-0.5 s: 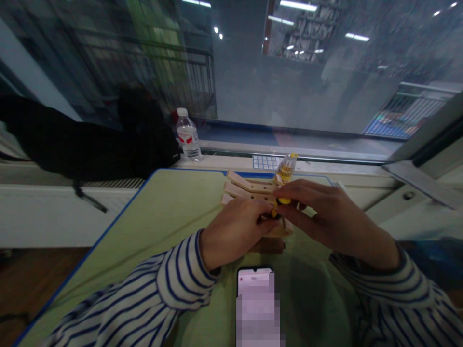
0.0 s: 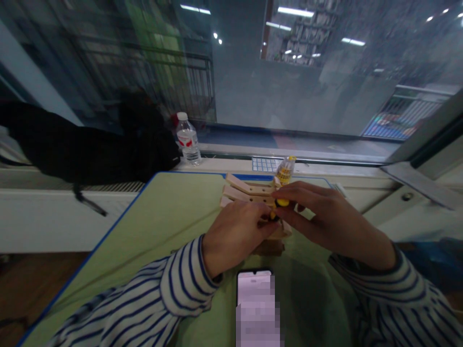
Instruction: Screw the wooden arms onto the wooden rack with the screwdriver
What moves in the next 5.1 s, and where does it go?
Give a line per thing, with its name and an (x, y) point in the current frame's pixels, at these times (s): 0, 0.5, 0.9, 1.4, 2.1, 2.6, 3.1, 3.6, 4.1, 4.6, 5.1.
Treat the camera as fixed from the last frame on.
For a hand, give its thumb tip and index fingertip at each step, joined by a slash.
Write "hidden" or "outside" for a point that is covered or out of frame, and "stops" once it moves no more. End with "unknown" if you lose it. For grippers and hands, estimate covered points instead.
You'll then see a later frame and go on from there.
right hand: (279, 214)/(269, 200) (283, 213)/(271, 201) (281, 213)/(272, 203) (282, 215)/(272, 200) (283, 214)/(276, 203) (282, 216)/(277, 205) (285, 215)/(271, 201) stops

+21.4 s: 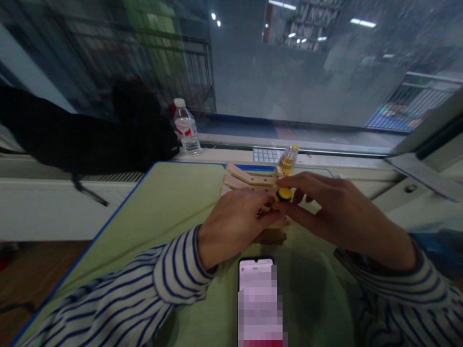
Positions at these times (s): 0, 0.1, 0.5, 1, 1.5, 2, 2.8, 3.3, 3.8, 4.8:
left hand: (279, 214)/(273, 211) (280, 215)/(273, 212) (280, 212)/(277, 211) (277, 212)/(284, 211) (282, 212)/(283, 209) (277, 212)/(281, 213) (281, 213)/(282, 210) (277, 213)/(278, 214) stops

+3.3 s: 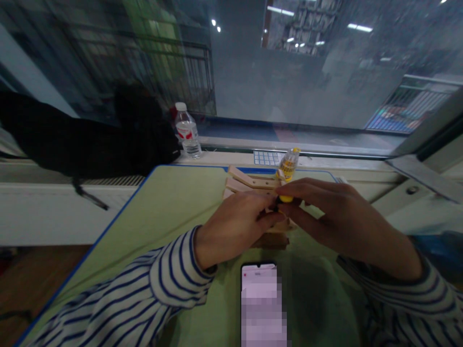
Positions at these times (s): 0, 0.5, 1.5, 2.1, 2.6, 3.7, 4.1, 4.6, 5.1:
left hand: (279, 217)/(280, 218) (279, 215)/(286, 217) (280, 217)/(283, 218) (283, 218)/(287, 214) (283, 217)/(283, 219) (281, 216)/(283, 215) (281, 217)/(283, 218) (278, 215)/(290, 214) (284, 217)/(285, 216)

